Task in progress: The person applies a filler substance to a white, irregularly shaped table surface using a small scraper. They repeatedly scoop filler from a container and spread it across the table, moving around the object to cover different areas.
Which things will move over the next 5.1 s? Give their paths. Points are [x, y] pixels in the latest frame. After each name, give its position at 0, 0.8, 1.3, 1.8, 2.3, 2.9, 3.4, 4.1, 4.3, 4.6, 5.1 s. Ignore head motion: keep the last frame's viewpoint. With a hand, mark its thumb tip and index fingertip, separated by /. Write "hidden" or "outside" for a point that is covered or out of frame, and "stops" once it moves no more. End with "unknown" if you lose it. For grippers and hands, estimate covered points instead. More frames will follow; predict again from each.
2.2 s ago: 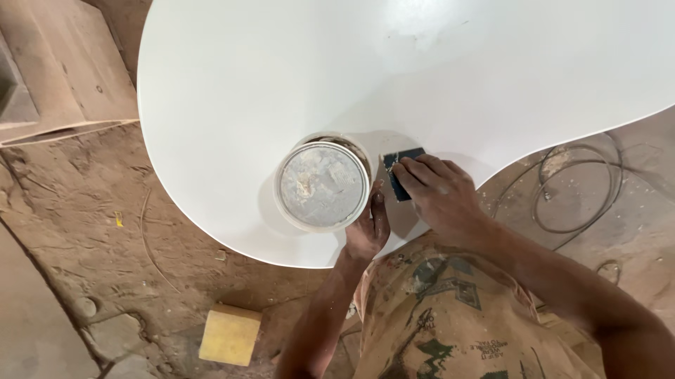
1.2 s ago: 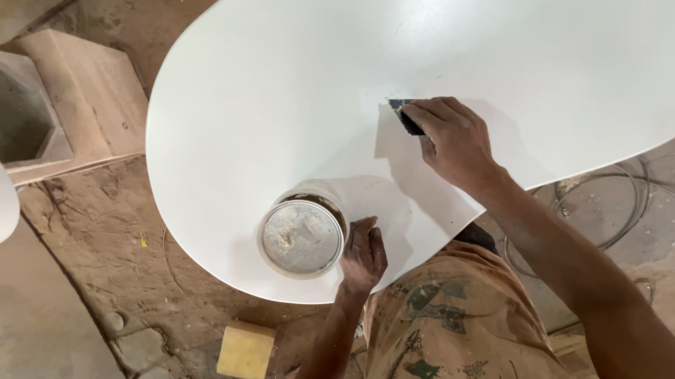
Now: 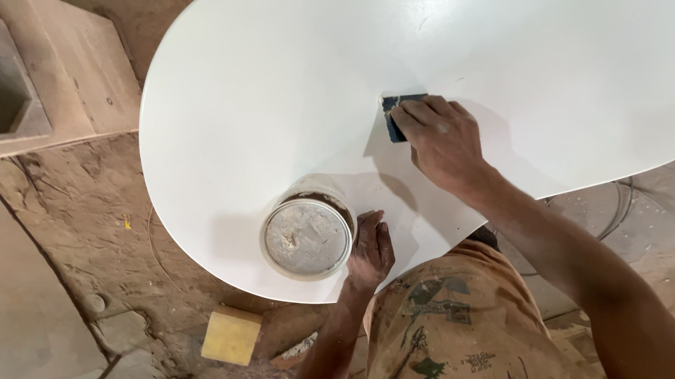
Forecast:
dark blue scraper blade: [402, 116] [453, 106] [428, 105] [429, 95] [417, 122] [430, 105] [432, 91] [423, 87] [416, 105] [414, 88] [387, 127]
left hand: [380, 223]/[379, 212] [369, 221]/[368, 210] [361, 218]/[361, 208] [359, 214]/[358, 205] [356, 213]/[355, 204] [353, 212]/[351, 201] [351, 208]/[350, 200] [350, 203]/[350, 193] [350, 203]/[351, 193] [351, 198]/[352, 189] [354, 196]/[353, 185]
right hand: [414, 125]/[402, 111] [468, 116]/[451, 93] [437, 126]/[423, 100] [442, 111]/[427, 91] [427, 134]/[414, 118] [436, 118]/[424, 101] [441, 103]/[431, 85] [428, 100]/[422, 80] [416, 116]/[413, 96] [425, 102]/[416, 81] [375, 136]/[382, 116]

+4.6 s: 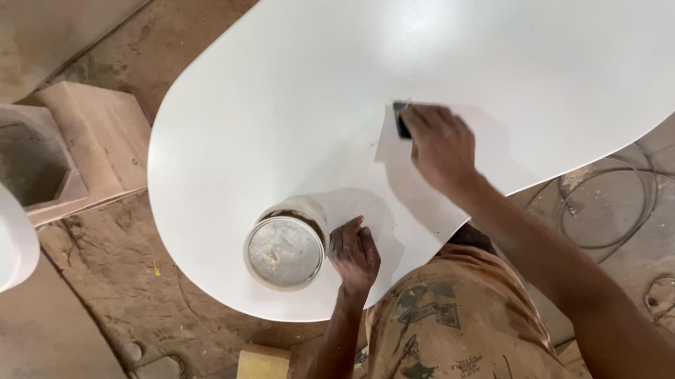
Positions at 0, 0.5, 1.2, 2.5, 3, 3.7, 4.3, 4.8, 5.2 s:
dark blue scraper blade: [407, 118] [386, 156] [425, 219] [447, 229] [425, 250] [460, 238] [519, 182] [614, 126] [655, 81]
left hand: [362, 227]/[361, 218] [364, 224]/[362, 214] [359, 215]/[359, 205] [358, 238]/[336, 217] [331, 239]/[307, 214] [345, 181]/[326, 138] [423, 165]/[419, 116] [524, 131]/[526, 78] [561, 103]/[538, 51]
right hand: [419, 129]/[408, 112] [377, 166]/[380, 147] [410, 220]/[404, 206] [450, 236]/[447, 221] [426, 254]/[424, 240] [462, 246]/[460, 232] [520, 185]/[518, 173] [623, 127]/[614, 115] [662, 85]/[644, 77]

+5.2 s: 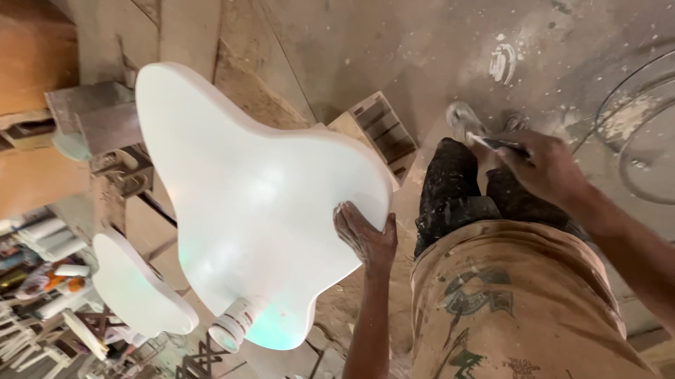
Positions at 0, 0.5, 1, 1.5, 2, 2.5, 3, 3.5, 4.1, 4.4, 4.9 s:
dark blue scraper blade: [498, 145] [440, 111] [401, 22] outside outside outside outside [131, 61] [138, 122] [143, 138] [156, 167]
left hand: [392, 213]/[343, 205] [396, 184]/[342, 184] [371, 166]/[324, 188] [321, 159]/[288, 188] [280, 136]/[253, 165] [246, 100]/[218, 129] [217, 90]/[202, 136] [191, 95]/[179, 135] [182, 129]/[185, 172] [189, 132]/[201, 169] [190, 164]/[200, 194]
right hand: [500, 152]/[491, 140] [443, 116]/[437, 108] [403, 25]/[391, 25] outside outside outside outside [129, 61]/[137, 69] [136, 123]/[144, 130] [140, 139]/[150, 143] [151, 164]/[165, 168]

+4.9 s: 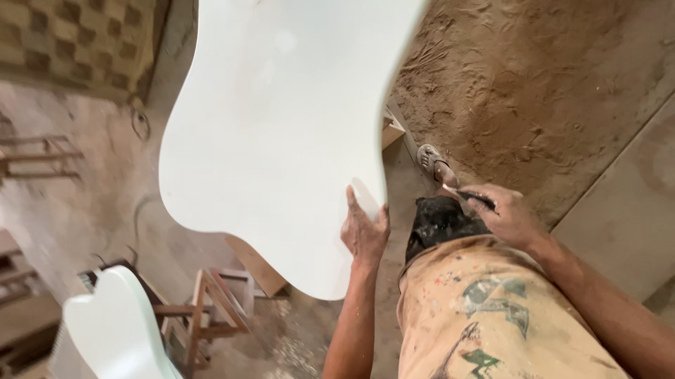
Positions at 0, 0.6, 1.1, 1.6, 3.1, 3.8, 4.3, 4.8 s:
dark blue scraper blade: [470, 196] [371, 129] [371, 142] [361, 129] [345, 155] [353, 160] [369, 127] [375, 146]
left hand: [384, 207]/[344, 186] [322, 175]/[305, 168] [321, 176]/[302, 170] stops
right hand: [468, 204]/[461, 191] [382, 136]/[368, 125] [380, 154]/[364, 139] [372, 135]/[359, 123] [356, 158]/[339, 153] [367, 162]/[347, 159] [384, 131]/[366, 123] [385, 153]/[369, 143]

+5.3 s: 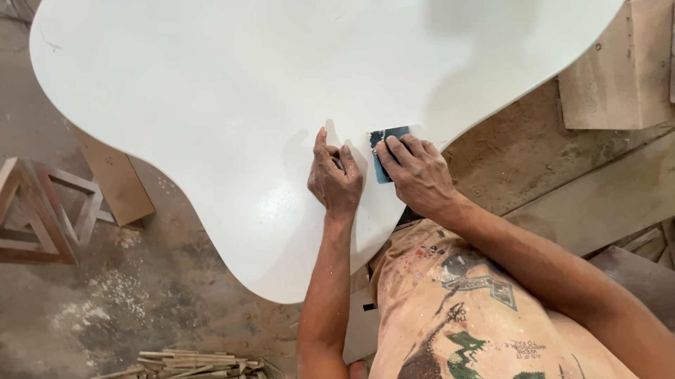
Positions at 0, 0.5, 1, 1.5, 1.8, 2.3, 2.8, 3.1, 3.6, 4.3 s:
dark blue scraper blade: [389, 151] [391, 144] [398, 152] [445, 185] [471, 186] [473, 189] [547, 164] [545, 171] [583, 125] outside
left hand: [343, 146]/[323, 129] [345, 147]/[323, 128] [345, 146]/[323, 128] [339, 147]/[323, 129] [362, 149]/[353, 132] [434, 133]/[449, 92] [440, 107]/[440, 54] [454, 90]/[456, 34] [519, 43]/outside outside
right hand: [396, 164]/[382, 142] [405, 158]/[386, 138] [414, 164]/[393, 152] [463, 197]/[445, 177] [472, 192]/[469, 180] [472, 194]/[471, 182] [549, 166]/[543, 155] [547, 170]/[540, 162] [583, 119]/[576, 111] outside

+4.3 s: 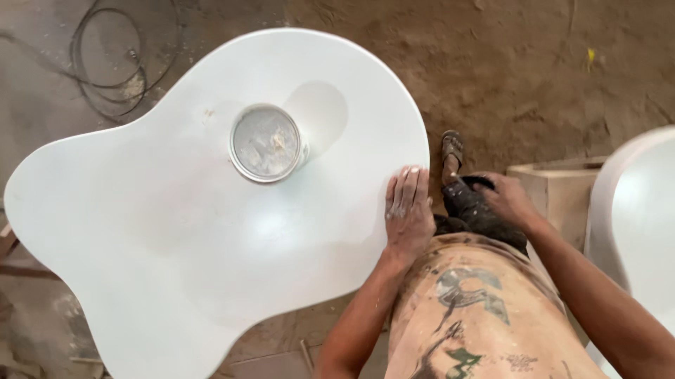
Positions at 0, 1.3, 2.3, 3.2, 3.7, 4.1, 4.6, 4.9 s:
dark blue scraper blade: [476, 183] [421, 67] outside outside [92, 2] outside outside outside
white filler tub with lid: [269, 143] [269, 143] [218, 86] outside [32, 25] [7, 98] outside outside
left hand: [426, 198]/[425, 169] [383, 83]/[345, 72] [261, 86]/[198, 131] outside/[103, 49] [74, 20]/[67, 87] [42, 82]/[34, 140] outside outside
right hand: [475, 183]/[468, 171] [412, 71]/[418, 66] outside outside outside/[100, 4] outside/[6, 44] outside outside

